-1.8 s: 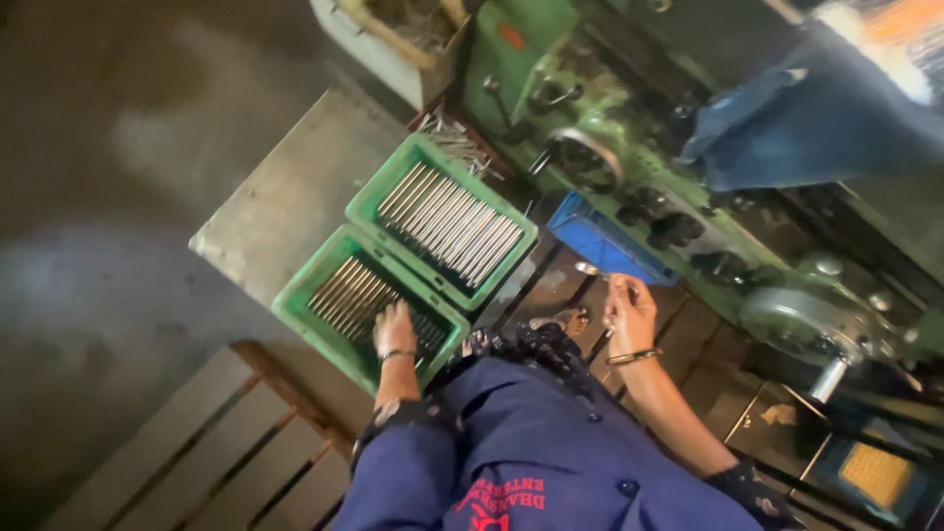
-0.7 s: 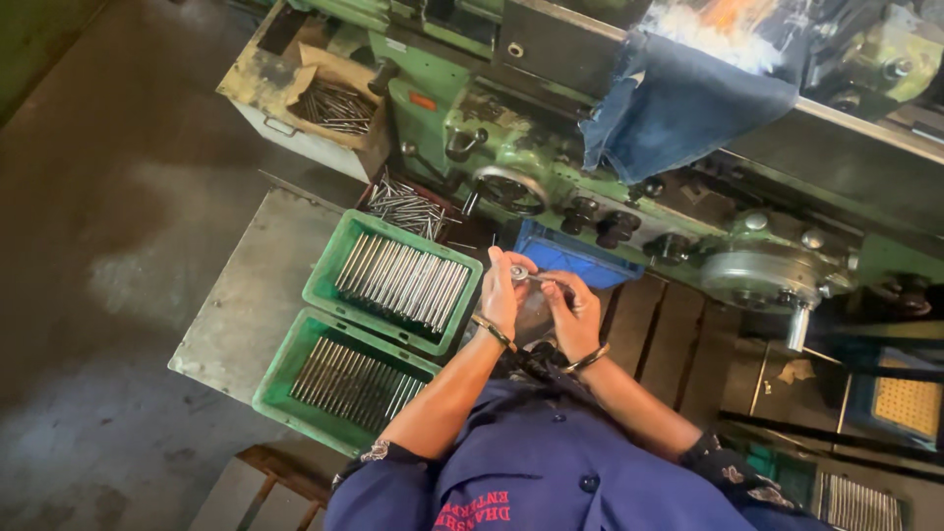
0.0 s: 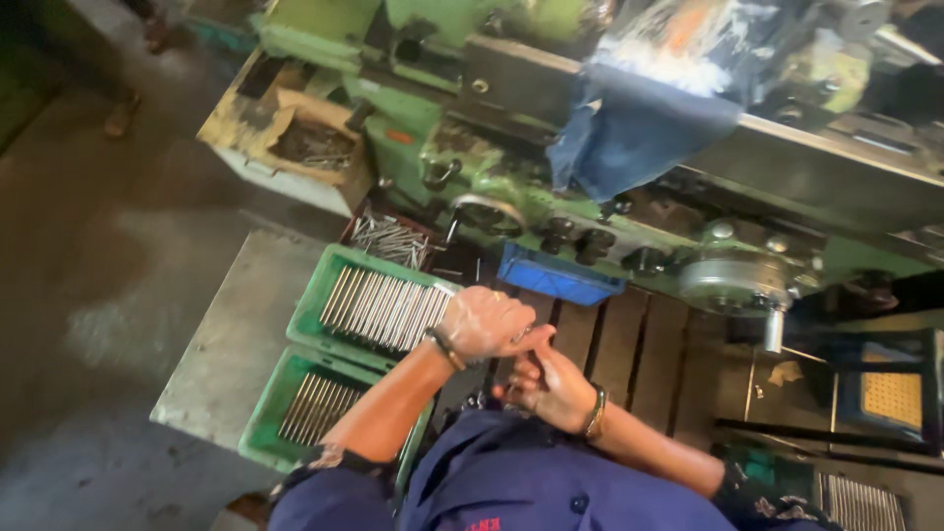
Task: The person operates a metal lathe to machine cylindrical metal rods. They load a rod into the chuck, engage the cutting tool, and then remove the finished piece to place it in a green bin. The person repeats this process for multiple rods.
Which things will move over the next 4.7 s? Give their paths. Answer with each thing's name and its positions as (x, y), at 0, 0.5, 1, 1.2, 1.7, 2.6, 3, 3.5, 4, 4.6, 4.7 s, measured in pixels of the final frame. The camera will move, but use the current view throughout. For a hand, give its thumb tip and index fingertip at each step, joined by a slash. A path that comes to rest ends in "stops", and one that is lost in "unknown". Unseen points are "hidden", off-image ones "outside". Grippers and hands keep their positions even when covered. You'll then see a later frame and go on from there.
steel rod: (460, 298) (505, 288) (517, 297) (500, 322) (513, 305) (476, 281) (652, 94) outside outside outside outside
ring-shaped metal lathe dog: (522, 335) (540, 333) (558, 331) (543, 351) (502, 315) (445, 266) (629, 52) outside outside outside outside
tailstock lever with black knob: (903, 44) (903, 44) (903, 44) (903, 44) (903, 44) (903, 44) (903, 44) (884, 18) (878, 28) stops
left hand: (546, 329)/(514, 326) (585, 346)/(572, 339) (595, 331)/(572, 326) (575, 337)/(554, 346) (587, 353)/(569, 351) (473, 273)/(468, 262) (654, 85)/(650, 74) outside outside outside outside
right hand: (539, 333)/(528, 355) (555, 357)/(583, 382) (599, 331)/(581, 354) (580, 340)/(572, 371) (570, 356)/(567, 389) (686, 276)/(667, 277) (894, 142)/(881, 135) (927, 10)/(930, 17) (925, 14)/(926, 24) stops

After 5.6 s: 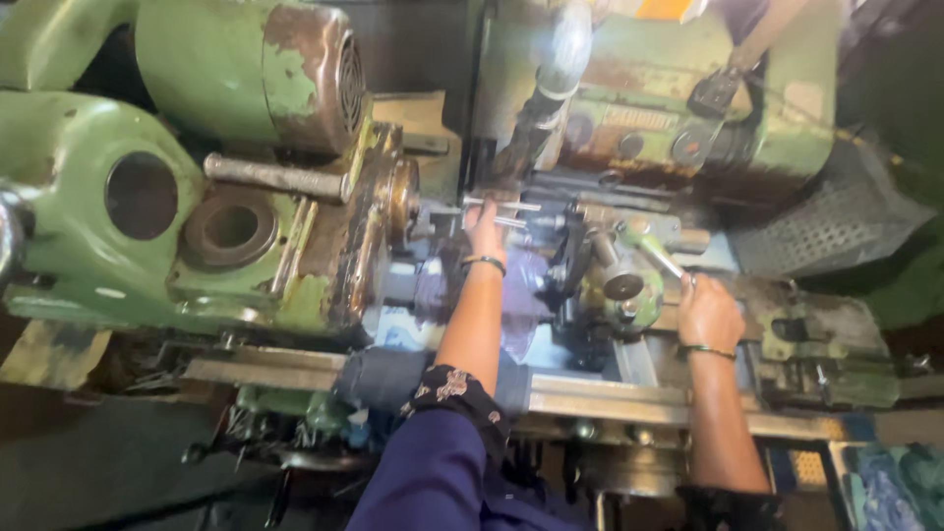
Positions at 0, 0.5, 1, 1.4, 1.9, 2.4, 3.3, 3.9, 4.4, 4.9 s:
steel rod: (501, 204) (490, 215) (487, 217) (490, 215) (491, 213) (493, 214) (485, 261) hidden hidden hidden
steel rod: (499, 221) (488, 244) (479, 249) (484, 245) (484, 244) (484, 244) (371, 331) (295, 516) outside outside
ring-shaped metal lathe dog: (469, 202) (460, 212) (457, 213) (457, 213) (458, 210) (458, 211) (447, 261) hidden hidden hidden
ring-shaped metal lathe dog: hidden hidden hidden hidden hidden hidden (369, 343) outside outside outside
tailstock lever with black knob: (661, 258) (665, 249) (663, 253) (661, 253) (661, 251) (665, 246) (688, 270) (688, 270) hidden hidden
left hand: (490, 184)/(490, 191) (477, 188)/(475, 198) (475, 195)/(476, 198) (475, 199)/(474, 199) (475, 199)/(473, 199) (477, 196)/(475, 196) (399, 357)/(369, 307) outside outside outside
right hand: (688, 273)/(695, 282) (695, 265)/(702, 273) (691, 268)/(698, 277) (689, 270)/(696, 282) (691, 266)/(697, 279) (698, 270)/(697, 265) (682, 444)/(688, 443) (390, 523)/(384, 525) outside outside

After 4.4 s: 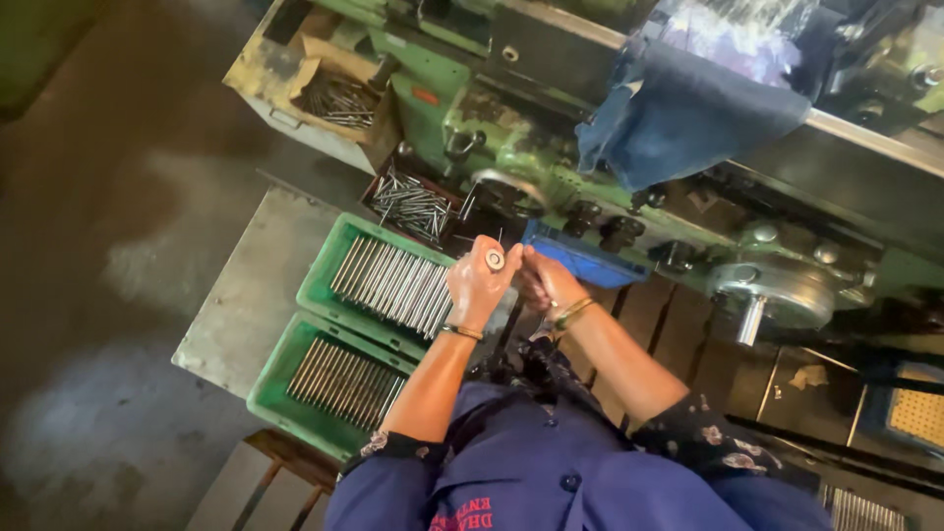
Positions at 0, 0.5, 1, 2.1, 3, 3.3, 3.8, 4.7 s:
steel rod: (494, 263) (472, 277) (501, 305) hidden hidden hidden hidden hidden
steel rod: hidden hidden hidden hidden (328, 363) (407, 295) (506, 299) (515, 304)
ring-shaped metal lathe dog: (496, 260) (472, 277) (541, 260) (536, 271) (531, 300) (507, 297) (513, 289) (520, 303)
left hand: (521, 247)/(497, 252) (498, 262)/(491, 276) (507, 301)/(499, 287) (367, 388)/(357, 368) (339, 343)/(325, 339) (406, 278)/(423, 291) (483, 271)/(520, 275) (496, 281)/(527, 303)
right hand: (526, 241)/(526, 271) (508, 281)/(507, 281) (561, 260)/(554, 265) (559, 270)/(557, 277) (557, 300)/(555, 305) (536, 302)/(530, 301) (537, 306)/(536, 298) (555, 321)/(540, 317)

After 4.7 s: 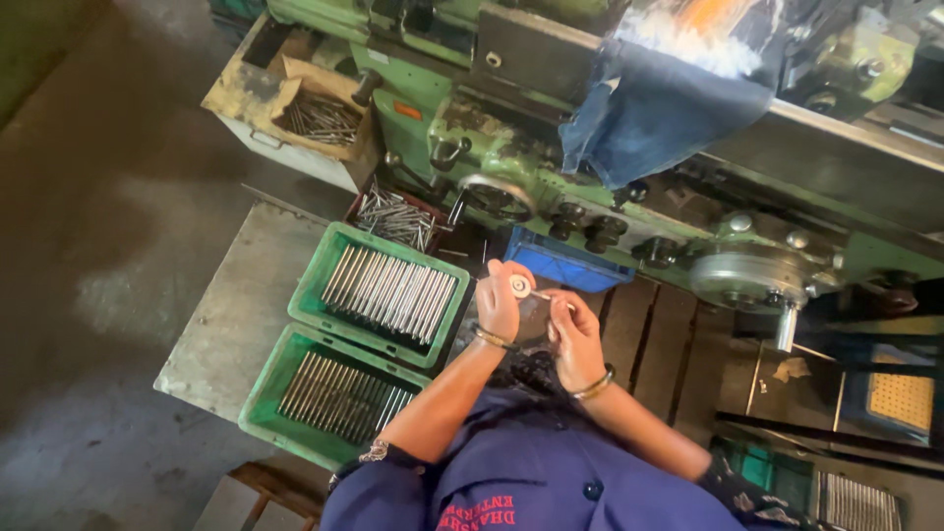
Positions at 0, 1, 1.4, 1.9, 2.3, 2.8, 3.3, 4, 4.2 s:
steel rod: (518, 286) (523, 276) (568, 266) (506, 284) (476, 323) (497, 288) (506, 229) outside outside
ring-shaped metal lathe dog: (522, 286) hidden hidden (489, 244) (443, 311) (463, 275) (470, 214) outside outside
left hand: (498, 264)/(529, 286) (610, 339)/(598, 328) (623, 358)/(611, 346) (509, 257)/(500, 243) (461, 304)/(465, 303) (487, 272)/(482, 267) (500, 222)/(489, 210) outside outside
right hand: (558, 301)/(542, 300) (576, 337)/(586, 367) (573, 357)/(581, 384) (633, 327)/(612, 341) (634, 339)/(611, 345) (626, 311)/(606, 316) (642, 266)/(638, 264) outside outside

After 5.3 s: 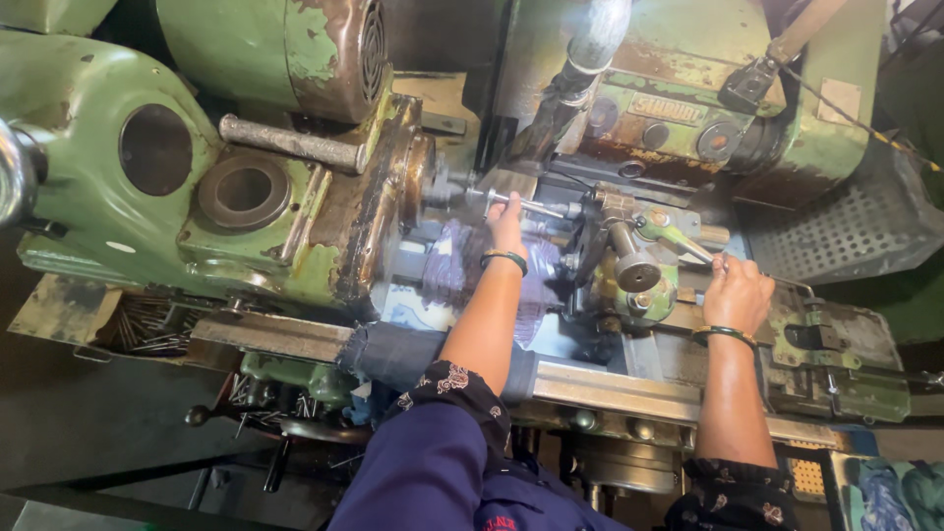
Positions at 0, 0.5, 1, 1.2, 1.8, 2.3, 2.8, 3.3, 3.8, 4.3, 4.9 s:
steel rod: (527, 205) (524, 204) (512, 192) (506, 202) (504, 202) (504, 199) (504, 198) hidden hidden hidden hidden
steel rod: hidden hidden hidden (508, 234) (501, 231) (496, 228) (502, 231) (487, 235) (460, 352) (293, 435) outside
ring-shaped metal lathe dog: hidden hidden hidden hidden hidden hidden hidden hidden (454, 310) (302, 410) outside
ring-shaped metal lathe dog: (491, 196) (489, 197) (480, 188) (473, 198) (473, 195) (469, 195) (468, 195) (465, 202) (465, 202) (465, 202) hidden
tailstock lever with black knob: (684, 243) (684, 244) (681, 247) (680, 244) (685, 245) (677, 251) (676, 249) (704, 260) stops
left hand: (515, 179)/(515, 192) (513, 177)/(512, 190) (499, 167)/(501, 176) (494, 172)/(492, 183) (490, 176)/(489, 185) (489, 178)/(493, 178) (489, 179)/(490, 180) (496, 188)/(494, 187) (485, 316)/(487, 283) (327, 442)/(310, 399) outside
right hand: (716, 258)/(720, 255) (715, 258)/(720, 253) (709, 271)/(716, 276) (712, 264)/(719, 268) (713, 262)/(721, 268) (702, 272)/(711, 285) (705, 270)/(714, 283) (870, 394)/(854, 372) (672, 456)/(694, 447) (633, 456)/(649, 451) outside

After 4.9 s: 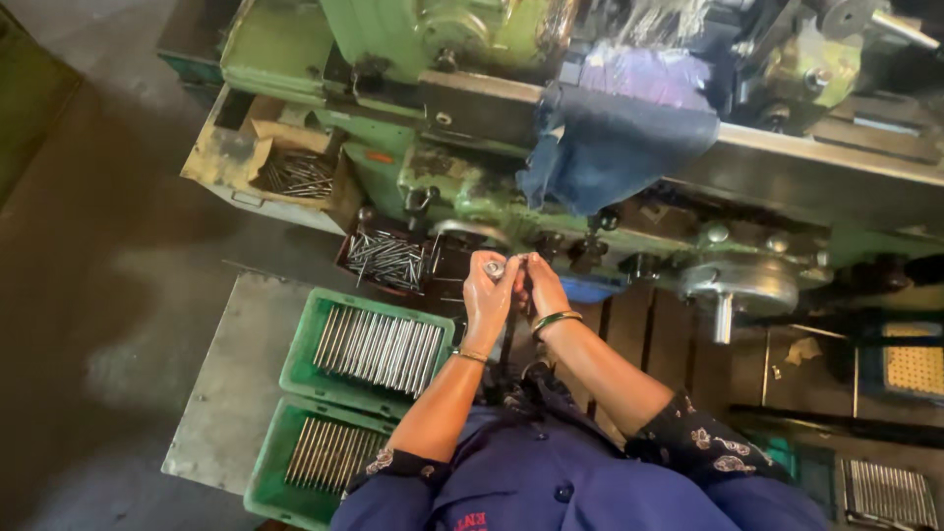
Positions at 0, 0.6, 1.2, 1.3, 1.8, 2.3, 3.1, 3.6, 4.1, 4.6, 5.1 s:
steel rod: (494, 271) (458, 305) (494, 336) (468, 352) (378, 348) hidden hidden hidden hidden hidden hidden
steel rod: hidden hidden hidden hidden hidden hidden hidden (305, 437) (529, 343) (548, 345) (550, 357)
ring-shaped metal lathe dog: (497, 268) (461, 305) (524, 290) (542, 285) (540, 314) (526, 325) (529, 345) (534, 342) (536, 330) (552, 345) (557, 357)
left hand: (518, 260)/(504, 264) (483, 290)/(473, 302) (500, 336)/(492, 328) (474, 352)/(469, 338) (382, 339)/(378, 315) (382, 470)/(358, 447) (371, 466)/(349, 451) (301, 417)/(291, 405) (508, 315)/(539, 319) (535, 315)/(565, 344) (538, 326)/(568, 351)
right hand: (533, 248)/(517, 261) (497, 299)/(495, 303) (547, 299)/(544, 300) (565, 295)/(562, 297) (568, 319)/(561, 324) (553, 333)/(546, 335) (557, 351)/(551, 351) (561, 349)/(554, 349) (562, 345)/(554, 339) (569, 372)/(575, 360) (575, 377)/(578, 365)

